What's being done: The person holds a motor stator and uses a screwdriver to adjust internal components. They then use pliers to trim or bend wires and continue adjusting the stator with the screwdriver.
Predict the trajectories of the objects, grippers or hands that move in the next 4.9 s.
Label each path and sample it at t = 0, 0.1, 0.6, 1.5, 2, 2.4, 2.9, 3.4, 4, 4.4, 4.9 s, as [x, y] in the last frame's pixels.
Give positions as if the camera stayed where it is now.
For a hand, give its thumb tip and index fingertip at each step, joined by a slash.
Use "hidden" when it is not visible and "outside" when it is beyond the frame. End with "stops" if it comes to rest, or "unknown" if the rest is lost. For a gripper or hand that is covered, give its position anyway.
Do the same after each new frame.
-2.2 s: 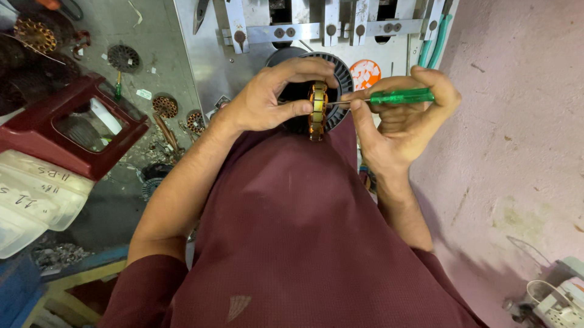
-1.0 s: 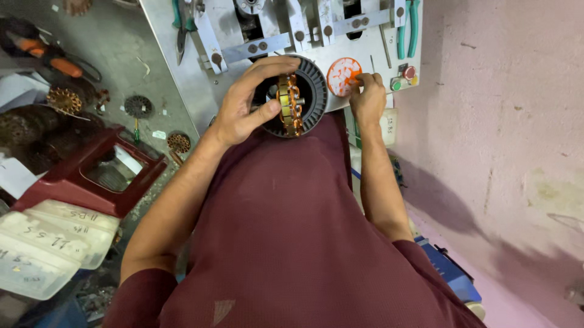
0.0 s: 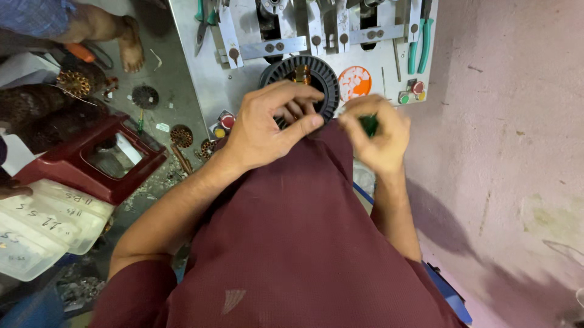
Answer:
copper-wound motor stator with shaft: [302, 84] [302, 84] [302, 84] [304, 102] [303, 105] [300, 103] [305, 108] [305, 108] [310, 105] [322, 98] [322, 98]
green-handled screwdriver: [369, 124] [354, 144] [349, 139] [341, 129] [333, 131] [331, 124] [348, 105] [345, 99] [380, 99] [360, 131] [361, 126]
small white insulation paper piece: hidden [324, 124] [314, 126] [317, 111] [313, 108] [310, 107] [317, 112] [308, 113] hidden hidden hidden
left hand: [317, 118]/[318, 100] [316, 125]/[319, 114] [308, 129]/[308, 112] [295, 111]/[301, 82] [300, 115]/[314, 91] [297, 106]/[314, 89] [301, 117]/[314, 90] [300, 119]/[314, 84] [317, 137]/[316, 59] [243, 134]/[191, 93] [189, 170]/[145, 155]
right hand: [348, 113]/[355, 112] [335, 126]/[338, 125] [321, 130]/[326, 124] [319, 116]/[326, 110] [314, 114]/[321, 112] [314, 113]/[316, 109] [321, 114]/[323, 103] [319, 110]/[325, 96] [372, 100]/[421, 81] [343, 121]/[393, 135] [346, 116]/[391, 129]

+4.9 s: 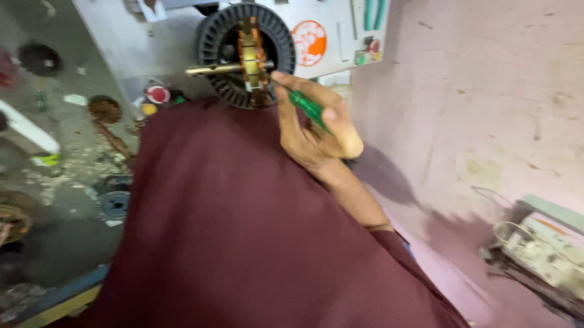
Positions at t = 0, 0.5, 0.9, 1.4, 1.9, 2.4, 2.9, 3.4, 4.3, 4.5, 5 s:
copper-wound motor stator with shaft: [252, 64] [252, 64] [248, 71] [248, 72] [243, 74] [241, 62] [249, 68] [244, 64] [244, 64] [244, 64] [240, 74]
green-handled screwdriver: [299, 100] [312, 94] [298, 105] [297, 65] [298, 36] [305, 68] [322, 58] [324, 50] [292, 114] [291, 103] [288, 99]
small white insulation paper piece: hidden hidden hidden hidden hidden hidden hidden hidden [266, 113] [259, 95] [257, 78]
left hand: [91, 167]/[17, 154] [121, 103]/[58, 64] [243, 73]/[258, 29] [237, 76]/[252, 43] [232, 73]/[252, 50] [254, 111]/[248, 14] [267, 113]/[252, 11] [275, 120]/[266, 40] [256, 115]/[254, 105] [253, 101]/[243, 89] [240, 86]/[251, 54]
right hand: [282, 86]/[333, 105] [294, 82]/[350, 97] [279, 91]/[312, 92] [285, 65]/[325, 55] [280, 39]/[318, 0] [295, 61]/[325, 68] [315, 53]/[317, 44] [314, 44]/[315, 40] [271, 107]/[275, 104] [270, 94]/[272, 90] [262, 83]/[268, 76]

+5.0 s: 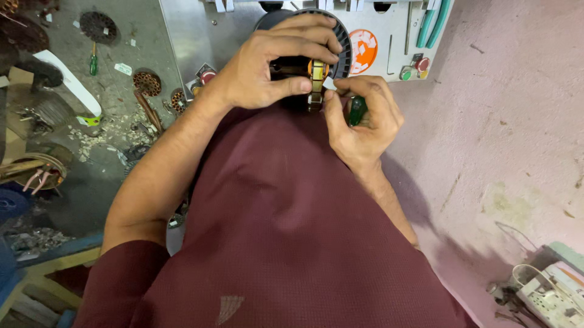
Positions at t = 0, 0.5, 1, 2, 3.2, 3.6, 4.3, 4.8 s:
green-handled screwdriver: [357, 110] [351, 112] [344, 104] [362, 71] [355, 123] [370, 81] [391, 44] [432, 64]
small white insulation paper piece: [329, 84] [328, 84] [324, 82] [314, 85] hidden hidden hidden hidden
left hand: [315, 90]/[332, 60] [315, 93]/[329, 59] [313, 84]/[329, 60] [309, 95]/[328, 49] [313, 86]/[330, 55] [314, 88]/[330, 56] [317, 82]/[331, 59] [315, 72]/[334, 19]
right hand: [332, 89]/[342, 84] [329, 90]/[339, 85] [328, 85]/[332, 82] [323, 84]/[332, 66] [342, 103]/[378, 120] [351, 84]/[403, 77] [360, 53]/[430, 7] [426, 43]/[446, 29]

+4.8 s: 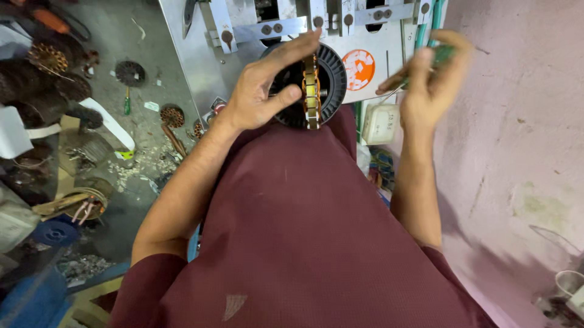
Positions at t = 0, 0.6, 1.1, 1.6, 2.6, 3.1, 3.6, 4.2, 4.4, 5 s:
copper-wound motor stator with shaft: [311, 91] [313, 93] [308, 76] [308, 76] [308, 76] [309, 97] stops
green-handled screwdriver: [415, 73] [372, 69] [386, 76] [394, 90] [352, 130] [347, 123] [340, 127] [342, 107] [344, 103] [361, 86]
small white insulation paper piece: hidden hidden hidden [368, 77] [321, 116] [320, 99] [319, 96] [316, 93] [316, 92] [323, 97]
left hand: [301, 93]/[313, 46] [301, 82]/[310, 48] [322, 89]/[320, 75] [340, 118]/[343, 96] [311, 120]/[307, 113] [305, 103]/[319, 77] [306, 102]/[317, 77] [304, 93]/[317, 75] [306, 94]/[318, 75] [305, 104]/[319, 74]
right hand: [406, 55]/[422, 41] [362, 68]/[367, 64] [369, 74]/[375, 67] [371, 80]/[374, 75] [327, 114]/[334, 109] [322, 103]/[329, 98] [322, 101]/[330, 99] [322, 94]/[323, 86] [321, 94]/[323, 87] [328, 98]/[329, 87]

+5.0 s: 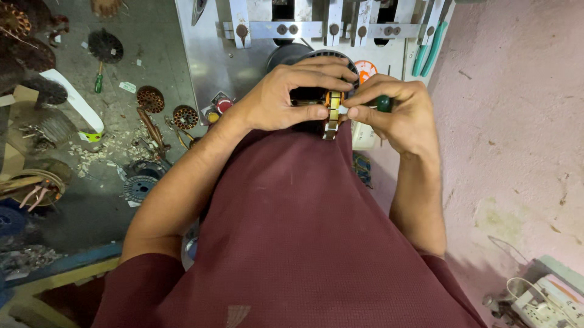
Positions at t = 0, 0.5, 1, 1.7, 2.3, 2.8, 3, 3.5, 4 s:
green-handled screwdriver: [383, 106] [378, 91] [401, 95] [396, 145] [389, 111] [412, 102] [413, 99] [402, 86] [401, 86]
left hand: [329, 117]/[345, 88] [329, 122]/[348, 84] [333, 148]/[355, 57] [333, 113]/[355, 67] [329, 112]/[347, 91] [332, 104]/[348, 73] [332, 104]/[349, 76] [333, 105]/[346, 80] [332, 100]/[350, 71]
right hand: [348, 112]/[351, 102] [342, 110]/[351, 99] [404, 94]/[424, 71] [370, 133]/[442, 153] [369, 117]/[419, 101] [386, 101]/[453, 81] [391, 96]/[460, 75] [375, 91]/[433, 44] [394, 79]/[394, 70]

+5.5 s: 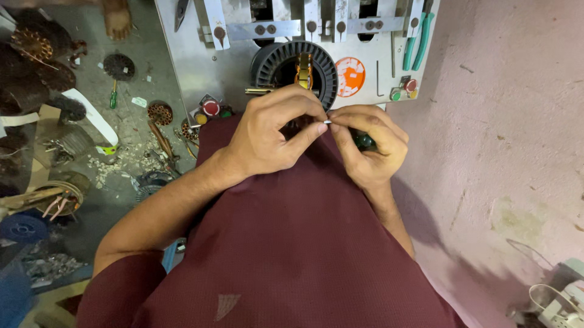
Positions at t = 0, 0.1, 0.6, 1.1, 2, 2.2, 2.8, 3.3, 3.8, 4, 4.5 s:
copper-wound motor stator with shaft: [304, 77] [304, 77] [304, 77] [302, 89] [299, 90] [299, 92] [299, 95] [305, 96] [319, 96] [318, 96] [320, 100]
green-handled screwdriver: [364, 141] [360, 138] [353, 125] [340, 120] [342, 101] [358, 98] [353, 86] [389, 94] [364, 126] [351, 135] [381, 107]
small white insulation paper piece: [327, 121] [323, 123] [324, 101] [320, 96] [317, 95] [319, 97] [309, 99] hidden hidden hidden hidden
left hand: [322, 125]/[319, 116] [318, 126]/[315, 119] [305, 102]/[302, 83] [305, 102]/[319, 77] [305, 94]/[319, 73] [304, 101]/[320, 72] [304, 110]/[321, 64] [315, 132]/[337, 64] [311, 116]/[325, 78] [310, 116]/[323, 81] [312, 102]/[326, 82]
right hand: [334, 120]/[338, 116] [330, 122]/[333, 118] [330, 105]/[336, 99] [323, 102]/[330, 95] [319, 96]/[321, 91] [325, 98]/[326, 90] [320, 96]/[329, 87] [402, 85]/[421, 68] [349, 119]/[406, 135] [339, 123]/[378, 150] [355, 101]/[413, 95]

